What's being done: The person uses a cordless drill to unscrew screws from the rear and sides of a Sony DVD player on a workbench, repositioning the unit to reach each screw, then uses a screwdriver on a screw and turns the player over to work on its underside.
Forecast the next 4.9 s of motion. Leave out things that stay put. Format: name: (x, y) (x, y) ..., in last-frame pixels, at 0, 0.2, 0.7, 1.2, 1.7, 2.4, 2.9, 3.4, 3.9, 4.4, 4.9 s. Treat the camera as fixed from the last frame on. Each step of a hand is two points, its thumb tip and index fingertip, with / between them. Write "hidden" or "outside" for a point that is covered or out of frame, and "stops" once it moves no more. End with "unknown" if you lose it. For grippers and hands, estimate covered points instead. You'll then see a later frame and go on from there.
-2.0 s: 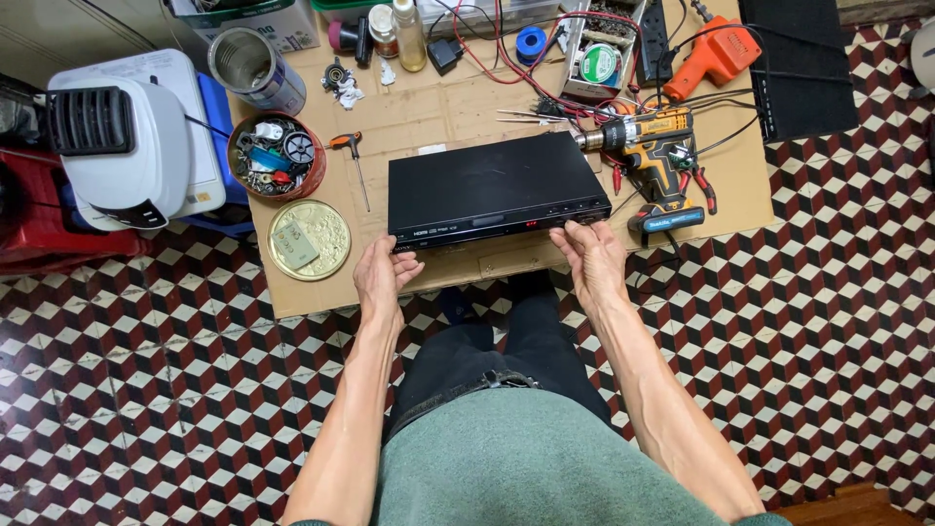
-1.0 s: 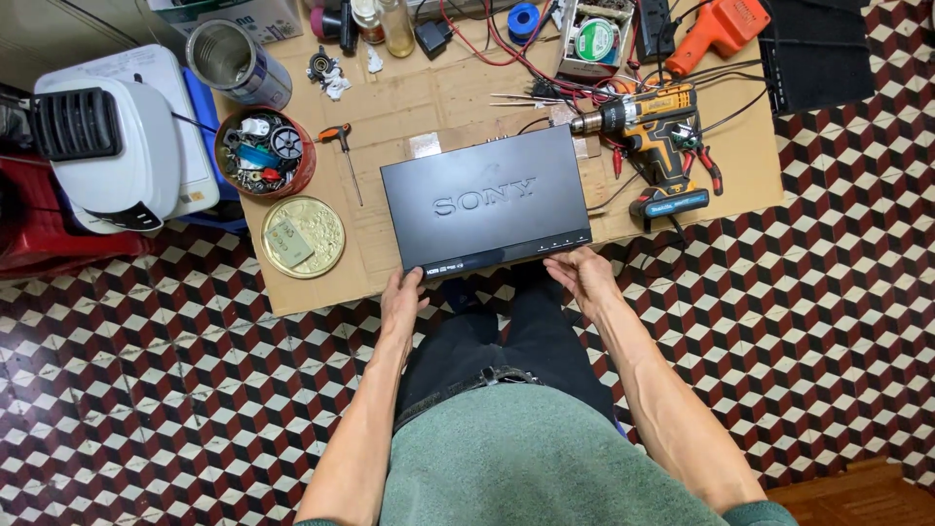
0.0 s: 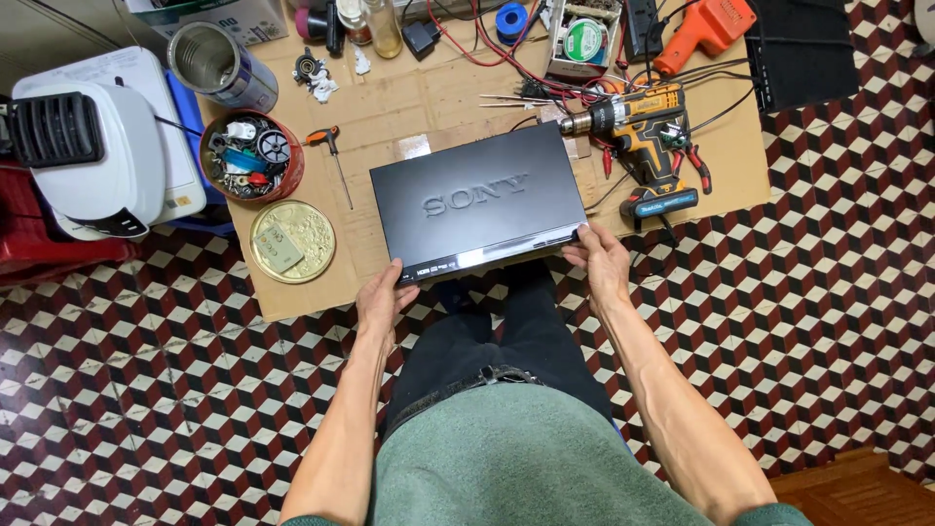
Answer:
black Sony DVD player: (478, 200) (482, 190) (475, 179) (472, 176) (473, 176) (471, 177) (474, 182) (471, 183) (470, 183) (478, 194) (477, 202)
left hand: (396, 261)/(405, 267) (377, 243)/(386, 265) (349, 214)/(364, 236) (359, 217)/(364, 219) (361, 219)/(367, 219) (361, 220)/(365, 221) (371, 233)/(380, 235) (365, 242)/(369, 228) (366, 238)/(370, 236) (388, 262)/(386, 257) (416, 287)/(402, 259)
right hand: (581, 229)/(577, 223) (602, 204)/(595, 197) (598, 176)/(592, 165) (582, 178)/(586, 161) (579, 180)/(588, 162) (580, 179)/(582, 163) (582, 191)/(584, 177) (588, 190)/(580, 183) (582, 191)/(578, 183) (571, 216)/(563, 225) (561, 231)/(550, 237)

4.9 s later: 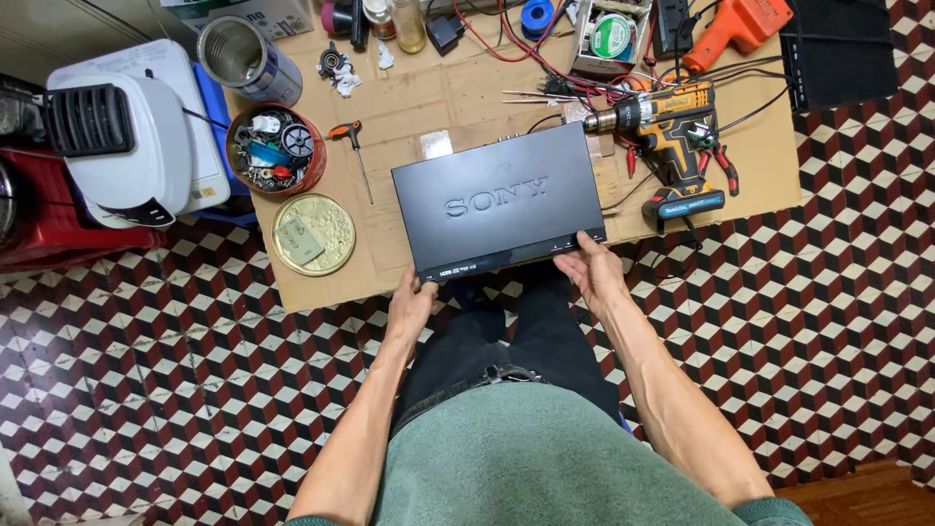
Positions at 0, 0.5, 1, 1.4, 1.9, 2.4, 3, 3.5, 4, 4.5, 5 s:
black Sony DVD player: (497, 202) (498, 201) (497, 200) (506, 196) (512, 190) (509, 191) (497, 196) (495, 194) (494, 166) stops
left hand: (433, 286)/(419, 257) (440, 296)/(418, 264) (479, 258)/(461, 225) (550, 241)/(535, 181) (551, 235)/(544, 178) (553, 234)/(542, 178) (438, 266)/(389, 235) (408, 262)/(411, 259) (394, 224)/(381, 212) (391, 217)/(379, 205) (395, 226)/(376, 205)
right hand: (581, 234)/(570, 240) (557, 249)/(553, 255) (581, 238)/(577, 248) (595, 232)/(589, 237) (598, 231)/(594, 226) (593, 224)/(593, 228) (588, 231)/(582, 225) (604, 230)/(600, 224) (625, 173)/(618, 164) (607, 165)/(616, 153) (604, 167)/(619, 155)

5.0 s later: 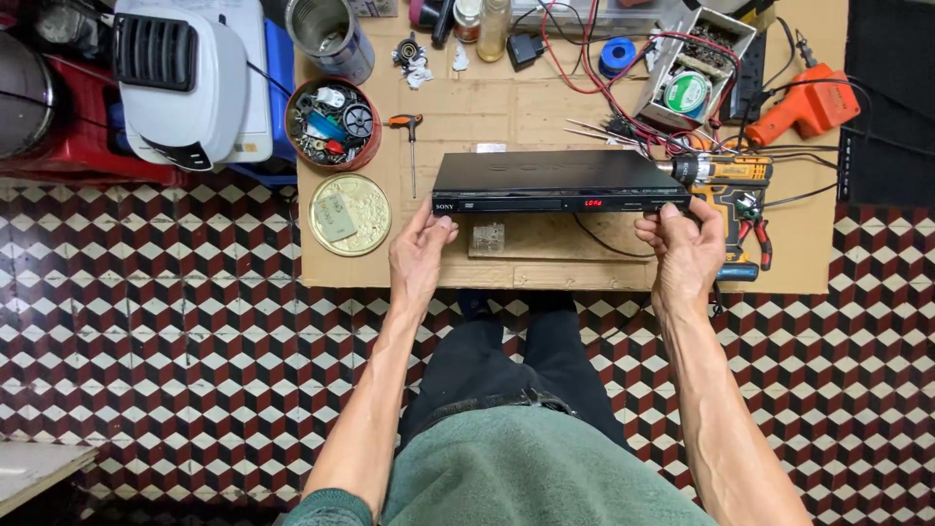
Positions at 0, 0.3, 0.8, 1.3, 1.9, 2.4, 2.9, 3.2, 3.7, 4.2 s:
black Sony DVD player: (560, 181) (560, 182) (561, 184) (561, 186) (562, 183) (553, 192) (539, 203) (556, 208) stops
black power cord with plug: (606, 245) (606, 245) (606, 245) (606, 245) (606, 245) (606, 245) (606, 245) (606, 245) (920, 95) (893, 110)
left hand: (446, 220)/(429, 195) (436, 207)/(435, 196) (440, 201)/(436, 199) (438, 204)/(447, 210) (441, 208)/(442, 210) (451, 241)/(444, 235) (471, 234)/(445, 203) (597, 196)/(596, 179) (770, 136)/(785, 92) (736, 141)/(743, 100)
right hand: (669, 207)/(685, 199) (671, 212)/(688, 202) (673, 214)/(685, 204) (671, 218)/(686, 208) (667, 225)/(681, 215) (674, 247)/(664, 246) (642, 268)/(643, 261) (774, 204)/(744, 216) (850, 80)/(868, 60) (831, 80)/(824, 87)

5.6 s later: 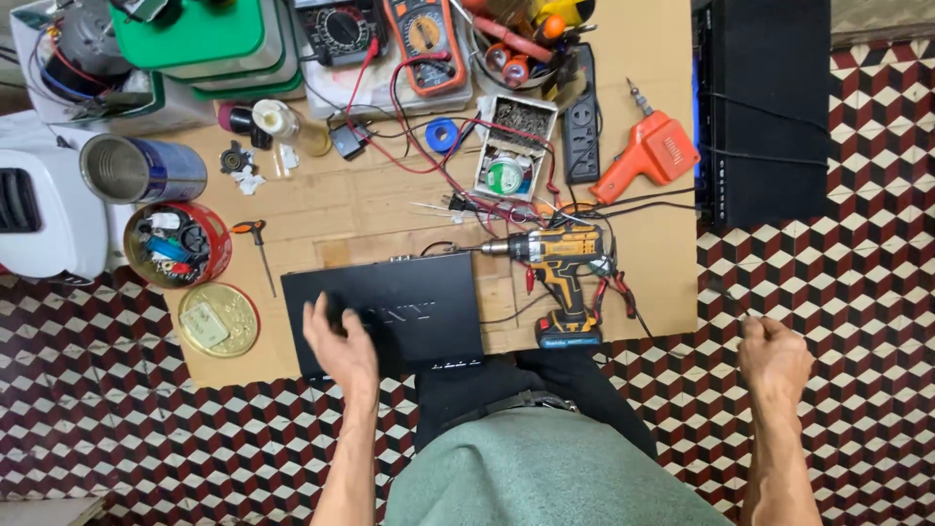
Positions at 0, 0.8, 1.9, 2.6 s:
black Sony DVD player: (384, 313) (394, 307) (293, 357) (315, 348)
black power cord with plug: (665, 348) (512, 337) (512, 337) (494, 350)
left hand: (355, 311)/(326, 295) (357, 371)/(377, 367) (220, 405)/(268, 373) (247, 385)/(285, 358)
right hand: (752, 321)/(754, 322) (483, 372)/(502, 355) (435, 395)/(467, 354) (445, 353)/(432, 350)

